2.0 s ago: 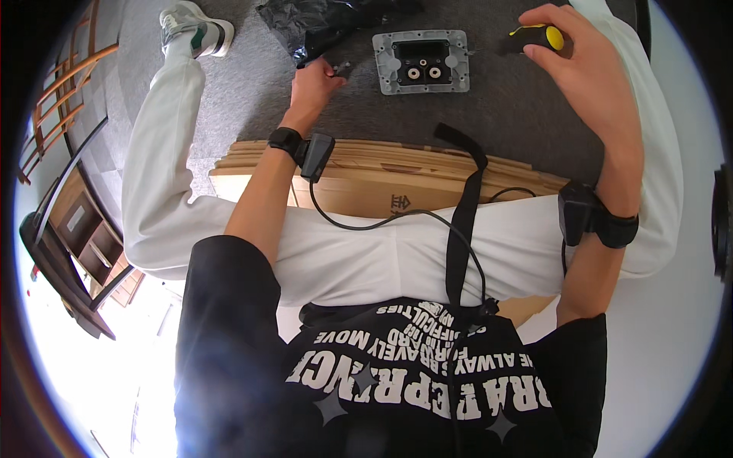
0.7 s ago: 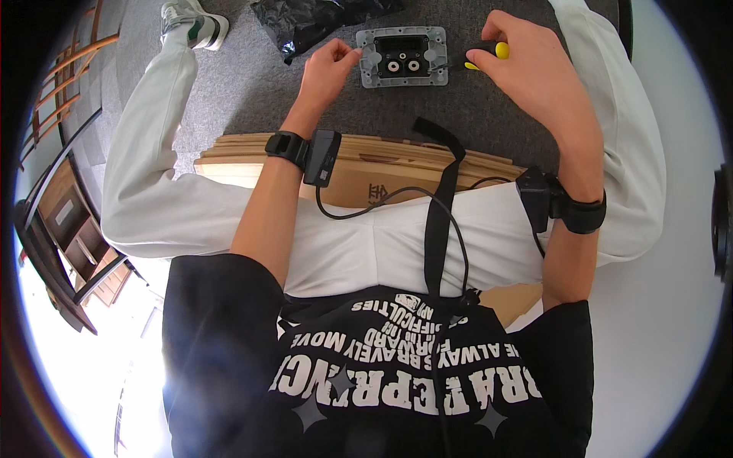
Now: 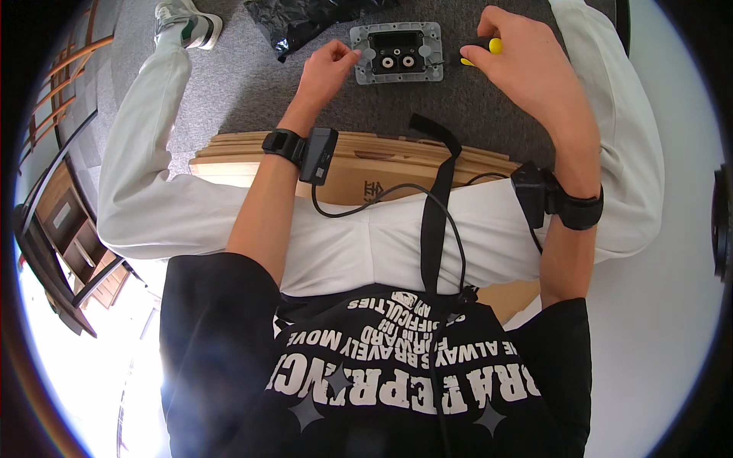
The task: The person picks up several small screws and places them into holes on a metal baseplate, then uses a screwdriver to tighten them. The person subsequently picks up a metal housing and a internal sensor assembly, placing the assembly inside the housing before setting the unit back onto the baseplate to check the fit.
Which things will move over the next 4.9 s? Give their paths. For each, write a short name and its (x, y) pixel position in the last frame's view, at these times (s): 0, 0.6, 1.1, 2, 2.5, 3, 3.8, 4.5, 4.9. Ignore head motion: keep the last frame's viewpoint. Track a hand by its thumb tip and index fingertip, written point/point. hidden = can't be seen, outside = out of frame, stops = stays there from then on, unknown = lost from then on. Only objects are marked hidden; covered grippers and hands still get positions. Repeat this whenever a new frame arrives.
black and yellow screwdriver: (478, 50) (466, 54) (451, 72) (461, 77) (447, 75) (470, 72) (419, 57) (492, 100) (472, 92)
gray metal housing with black insert: (396, 53) (396, 53) (396, 53) (410, 53) (409, 53) (411, 52) (416, 53) stops
left hand: (357, 53)/(348, 63) (364, 48)/(354, 58) (388, 36)/(378, 30) (406, 75)/(416, 29) (403, 75)/(413, 28) (402, 70)/(414, 23) (407, 74)/(420, 26) stops
right hand: (467, 45)/(490, 35) (455, 60)/(480, 65) (451, 69)/(478, 82) (465, 89)/(486, 86) (459, 86)/(471, 84) (457, 66)/(473, 75) (443, 75)/(444, 60) (465, 82)/(474, 101) (456, 80)/(478, 95)

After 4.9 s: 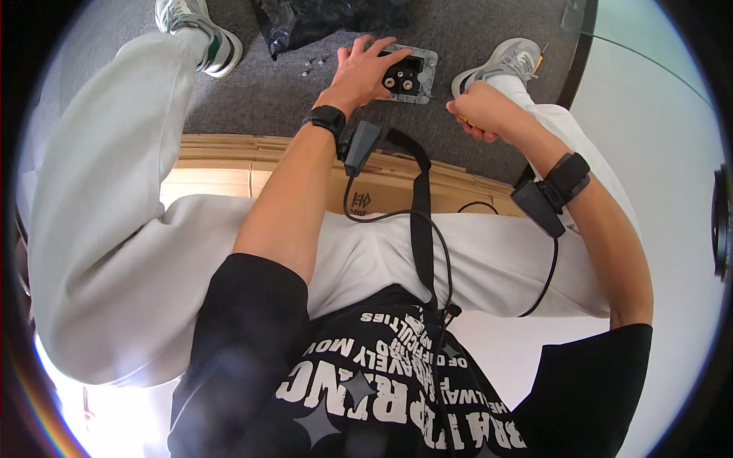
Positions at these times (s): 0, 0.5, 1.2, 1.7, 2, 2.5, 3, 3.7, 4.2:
black and yellow screwdriver: (460, 119) (447, 107) (434, 103) (435, 109) (438, 106) (456, 114) (474, 124) (457, 111) (440, 99)
right hand: (447, 107)/(466, 123) (447, 106)/(470, 123) (453, 125)/(454, 125) (458, 130)/(455, 130) (460, 129)/(458, 130) (433, 131)/(433, 126) (451, 112)/(458, 133) (450, 126)/(468, 139) (451, 116)/(464, 113)

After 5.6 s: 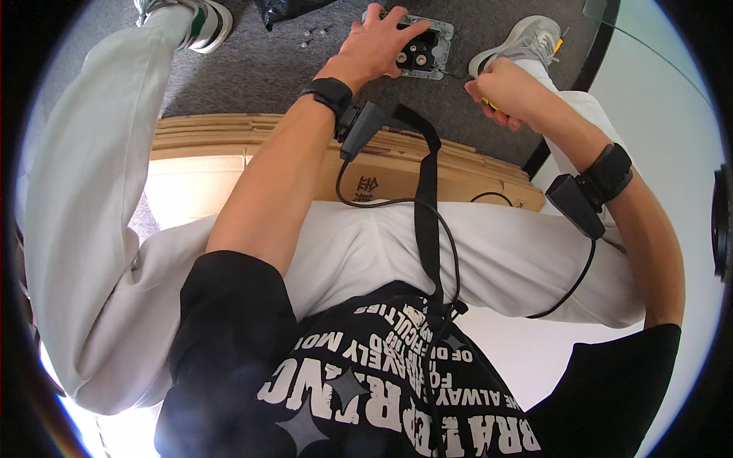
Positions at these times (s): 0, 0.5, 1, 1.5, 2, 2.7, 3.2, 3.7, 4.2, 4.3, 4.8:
black and yellow screwdriver: (479, 92) (469, 83) (462, 83) (461, 84) (456, 82) (451, 77) (500, 98) (495, 92) (504, 106) (502, 107) (500, 117)
gray metal housing with black insert: (416, 47) (415, 47) (421, 48) (421, 49) (417, 49) (418, 46) (412, 43) (401, 44) (418, 45) (416, 41) (421, 45)
left hand: (389, 65)/(428, 27) (388, 63)/(426, 26) (394, 69)/(428, 25) (395, 69)/(428, 25) (386, 62)/(425, 26) (387, 69)/(428, 28) (395, 71)/(411, 10) (400, 46)/(348, 29) (414, 49)/(377, 30) (413, 48)/(373, 27) (410, 47)/(383, 26)
right hand: (467, 88)/(484, 102) (469, 91)/(488, 105) (483, 111)/(485, 104) (484, 115)/(481, 112) (481, 112)/(480, 112) (476, 114)/(473, 109) (489, 93)/(495, 106) (490, 79)/(482, 105) (501, 92)/(485, 111) (504, 97)/(487, 114) (484, 103)/(485, 124)

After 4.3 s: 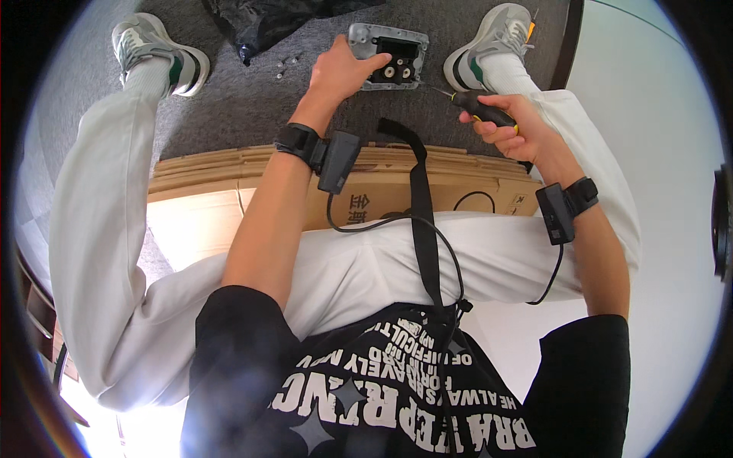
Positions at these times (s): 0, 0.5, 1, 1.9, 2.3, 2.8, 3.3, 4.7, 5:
black and yellow screwdriver: (479, 109) (478, 119) (449, 104) (464, 93) (454, 98) (460, 88) (447, 93) (450, 91) (455, 92)
left hand: (387, 61)/(346, 44) (383, 61)/(355, 42) (376, 51)/(352, 40) (360, 51)/(312, 42) (345, 44)/(328, 35) (440, 106)/(437, 87) (433, 100)/(435, 72) (433, 99)/(447, 72) (401, 76)/(424, 55)
right hand: (479, 98)/(465, 117) (460, 108)/(464, 127) (450, 114)/(466, 113) (456, 100)/(473, 90) (445, 111)/(449, 82) (460, 101)/(465, 55) (452, 103)/(455, 87) (443, 109)/(462, 72) (450, 97)/(469, 68)

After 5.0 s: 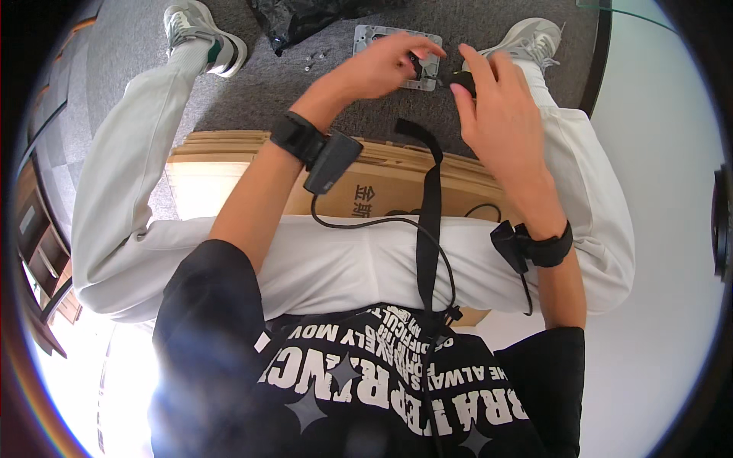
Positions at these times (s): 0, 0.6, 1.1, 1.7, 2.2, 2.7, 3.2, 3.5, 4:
black and yellow screwdriver: (460, 81) (472, 74) (475, 82) (475, 88) (473, 86) (472, 84) (473, 84) stops
left hand: (417, 72)/(439, 53) (392, 56)/(402, 47) (393, 59)/(398, 55) (395, 68)/(403, 63) stops
right hand: (455, 86)/(474, 58) (463, 82)/(475, 53) (485, 82)/(503, 73) (484, 74)/(502, 67) (474, 85)/(500, 89) (479, 93)/(493, 67) (474, 74)/(489, 48) (481, 75)/(495, 50) (474, 87)/(489, 67)

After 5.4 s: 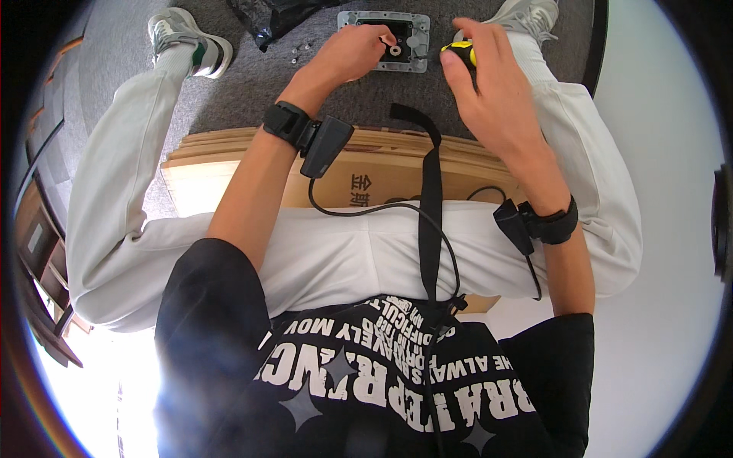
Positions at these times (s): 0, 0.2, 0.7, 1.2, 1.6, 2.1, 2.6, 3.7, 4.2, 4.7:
black and yellow screwdriver: (460, 53) (454, 58) (502, 65) (543, 108) (546, 104) (537, 102) (534, 98) (530, 94) stops
gray metal housing with black insert: (387, 41) (387, 41) (384, 37) (379, 37) stops
left hand: (380, 41)/(392, 41) (390, 37)/(396, 34) (398, 48)/(410, 43) (398, 54)/(408, 51) (393, 50)/(398, 49) (389, 51)/(405, 48) (390, 55)/(400, 53) (396, 54)/(395, 50) (395, 53)/(399, 50) (383, 56)/(399, 50)
right hand: (443, 62)/(454, 23) (457, 64)/(474, 51) (515, 79)/(487, 52) (556, 126)/(545, 97) (554, 121)/(547, 98) (544, 118)/(538, 94) (537, 114)/(531, 89) (532, 113)/(530, 83) stops

